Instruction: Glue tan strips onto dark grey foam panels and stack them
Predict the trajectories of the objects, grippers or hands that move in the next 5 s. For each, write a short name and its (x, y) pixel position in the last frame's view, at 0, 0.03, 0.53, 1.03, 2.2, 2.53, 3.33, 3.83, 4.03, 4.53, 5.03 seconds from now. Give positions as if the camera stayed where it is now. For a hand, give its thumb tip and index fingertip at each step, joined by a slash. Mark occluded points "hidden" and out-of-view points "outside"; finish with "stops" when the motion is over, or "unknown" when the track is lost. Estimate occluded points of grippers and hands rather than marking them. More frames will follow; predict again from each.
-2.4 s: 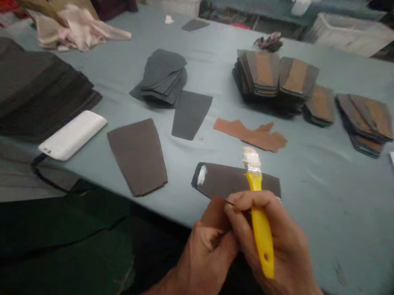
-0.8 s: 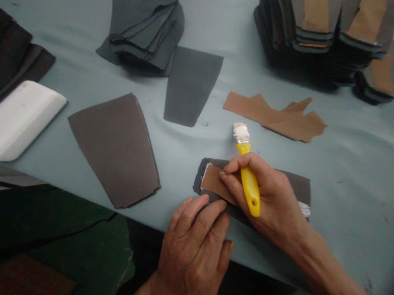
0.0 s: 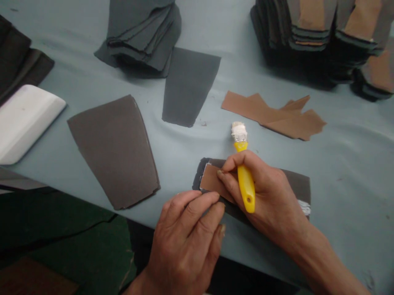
yellow-handled glue brush: (244, 167) (244, 167) (244, 166) (243, 167) (240, 166) (237, 163) (353, 190) (352, 189) (348, 188) (348, 186) outside
tan rectangular strip: (220, 182) (220, 182) (222, 184) (222, 185) (217, 184) (216, 181) (265, 190) (264, 189) (263, 189) (264, 189) (256, 187)
left hand: (215, 222)/(224, 207) (213, 219)/(222, 204) (200, 186)/(213, 170) (204, 185)/(215, 171) (201, 185)/(212, 170) (205, 184)/(212, 168) (209, 182)/(214, 162) stops
right hand: (226, 175)/(227, 177) (226, 175)/(227, 177) (223, 174)/(228, 177) (221, 172)/(226, 175) (219, 174)/(226, 176) (220, 174)/(222, 174) (322, 197)/(330, 198) (320, 194)/(327, 198) (316, 195)/(329, 200) (318, 193)/(326, 202) (365, 196)/(373, 203)

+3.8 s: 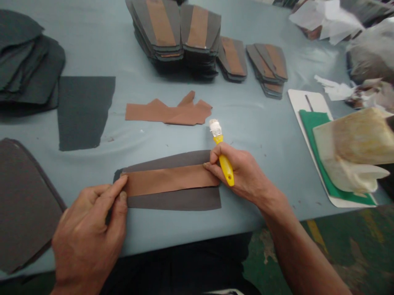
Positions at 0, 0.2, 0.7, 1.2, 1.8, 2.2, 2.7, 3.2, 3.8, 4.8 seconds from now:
yellow-handled glue brush: (222, 153) (221, 154) (220, 152) (239, 144) (208, 135) (209, 135) (207, 138) (209, 136) (214, 151) (213, 183)
left hand: (122, 195)/(123, 177) (122, 195)/(123, 177) (123, 195)/(124, 177) (121, 197)/(124, 178) (119, 198)/(123, 180) (116, 199)/(123, 180) (116, 198)/(124, 180) (120, 211)/(122, 185) (173, 210)/(157, 177) (165, 210)/(147, 178)
right hand: (209, 165)/(214, 166) (210, 166)/(214, 167) (210, 165)/(213, 169) (218, 157)/(217, 160) (199, 148)/(195, 148) (200, 149)/(198, 148) (199, 148)/(195, 147) (199, 147)/(197, 145) (195, 164)/(193, 167) (197, 202)/(197, 193)

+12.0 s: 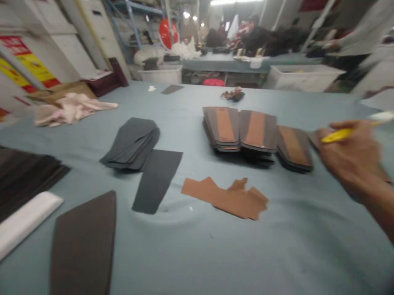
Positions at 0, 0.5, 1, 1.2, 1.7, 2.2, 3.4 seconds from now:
yellow-handled glue brush: hidden (162, 186) (177, 162) hidden hidden outside hidden
dark teal-black fabric panel: (158, 179) (171, 179) (182, 161) (249, 184) outside outside outside

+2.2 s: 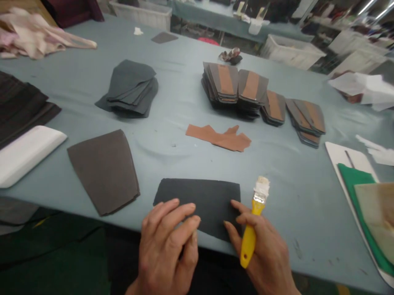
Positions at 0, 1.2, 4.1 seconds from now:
yellow-handled glue brush: (254, 221) hidden (299, 183)
dark teal-black fabric panel: (202, 206) (213, 203) (205, 204)
left hand: (184, 228)/(196, 222) (201, 228)/(205, 217) (138, 178)/(118, 159)

